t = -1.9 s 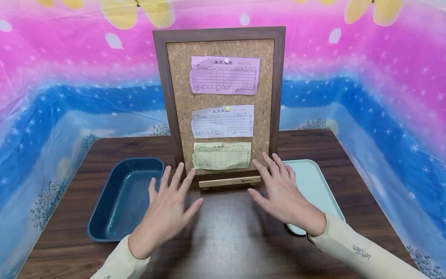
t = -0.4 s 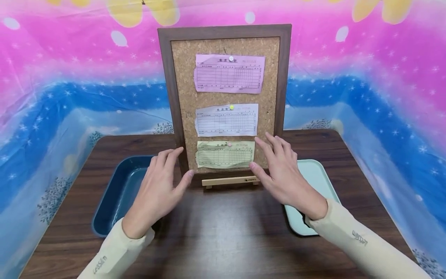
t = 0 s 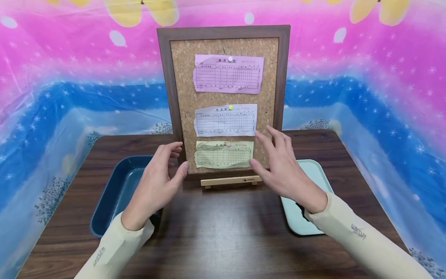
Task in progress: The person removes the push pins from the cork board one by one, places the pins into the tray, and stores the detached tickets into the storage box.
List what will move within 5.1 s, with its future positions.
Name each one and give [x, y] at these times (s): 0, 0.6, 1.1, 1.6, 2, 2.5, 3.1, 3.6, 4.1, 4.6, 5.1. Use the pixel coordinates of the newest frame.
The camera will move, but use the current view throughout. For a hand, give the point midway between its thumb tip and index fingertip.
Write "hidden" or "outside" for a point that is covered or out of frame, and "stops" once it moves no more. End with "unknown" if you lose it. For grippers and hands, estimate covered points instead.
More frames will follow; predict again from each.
left hand: [184, 153] [187, 144] [187, 136] [184, 132] [186, 127] [184, 118] [190, 104] [185, 93] [186, 83] [188, 80] [190, 76]
right hand: [247, 145] [254, 137] [256, 131] [257, 127] [254, 125] [249, 113] [240, 108] [237, 98] [235, 87] [231, 76] [229, 68]

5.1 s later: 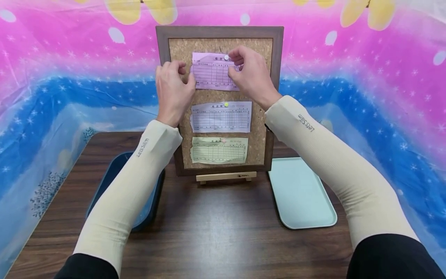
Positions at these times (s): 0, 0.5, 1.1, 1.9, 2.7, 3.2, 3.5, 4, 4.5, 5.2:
pink paper ticket: [223, 72] [223, 72] [223, 72] [220, 73] [219, 72] [220, 72] [220, 73] [220, 72] [216, 71] [205, 70]
left hand: [187, 73] [192, 76] [193, 76] [192, 74] [192, 74] [192, 75] [192, 74] [190, 73] [185, 72] [172, 68]

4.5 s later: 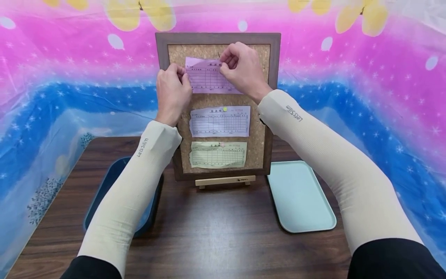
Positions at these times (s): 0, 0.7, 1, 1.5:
pink paper ticket: [215, 77] [205, 76] [194, 75] [167, 73]
left hand: [184, 78] [172, 74] [159, 69] [128, 61]
right hand: [220, 67] [227, 69] [229, 69] [238, 74]

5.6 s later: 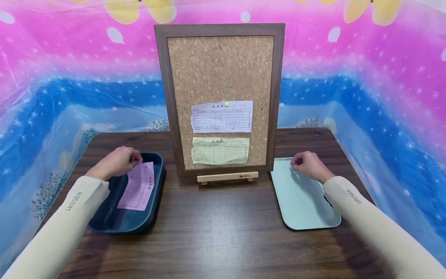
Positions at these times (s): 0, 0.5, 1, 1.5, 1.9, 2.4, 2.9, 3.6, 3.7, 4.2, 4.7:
left hand: [140, 162] [141, 163] [143, 161] [146, 157] [150, 155] [156, 153] [165, 146] [174, 134] [176, 132] [184, 120] [189, 115]
right hand: [285, 164] [281, 165] [280, 167] [281, 161] [284, 148] [279, 143] [269, 136] [254, 128] [251, 127] [239, 119] [231, 112]

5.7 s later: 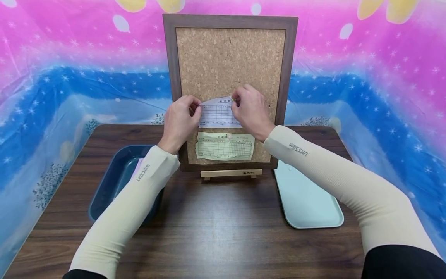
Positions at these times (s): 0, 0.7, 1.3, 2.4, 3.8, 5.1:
white paper ticket: [225, 113] [224, 113] [224, 115] [199, 117] [130, 171] [133, 188]
left hand: [198, 108] [198, 107] [198, 107] [169, 94] [145, 141] [145, 157]
right hand: [229, 104] [229, 104] [230, 107] [247, 114] [271, 133] [280, 158]

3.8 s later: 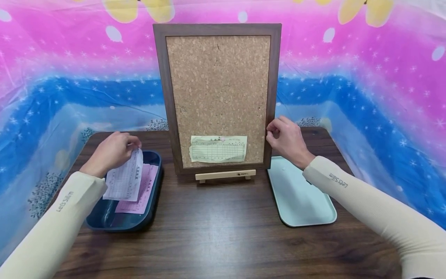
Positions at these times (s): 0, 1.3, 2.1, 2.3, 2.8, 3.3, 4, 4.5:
white paper ticket: [124, 175] [127, 191] [128, 195] [128, 196] [131, 200] stops
left hand: [139, 147] [140, 163] [139, 169] [139, 167] [146, 158] [154, 151] [171, 146] [179, 146]
right hand: [262, 134] [273, 158] [273, 171] [273, 171] [273, 165] [271, 152] [258, 148] [248, 147]

